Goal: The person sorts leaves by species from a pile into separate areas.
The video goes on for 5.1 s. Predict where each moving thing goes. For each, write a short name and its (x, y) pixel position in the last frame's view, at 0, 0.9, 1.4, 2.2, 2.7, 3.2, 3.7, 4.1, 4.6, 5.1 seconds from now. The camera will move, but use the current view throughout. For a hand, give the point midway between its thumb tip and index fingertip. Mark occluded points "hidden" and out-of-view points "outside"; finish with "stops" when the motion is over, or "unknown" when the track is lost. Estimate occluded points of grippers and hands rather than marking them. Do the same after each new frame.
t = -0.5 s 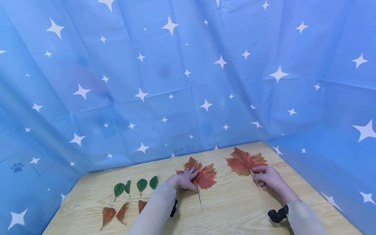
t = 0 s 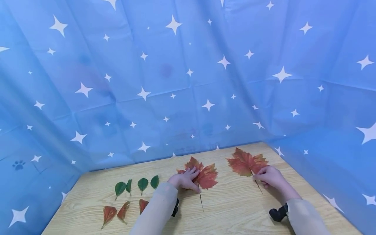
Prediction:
large red-orange maple leaf: (247, 163) (247, 163) (245, 162) (240, 153) (239, 154) (239, 159) (238, 162) stops
right hand: (261, 179) (260, 178) (259, 169) (250, 162) (249, 164) (249, 167) (249, 170) (248, 172) (247, 175) (247, 176)

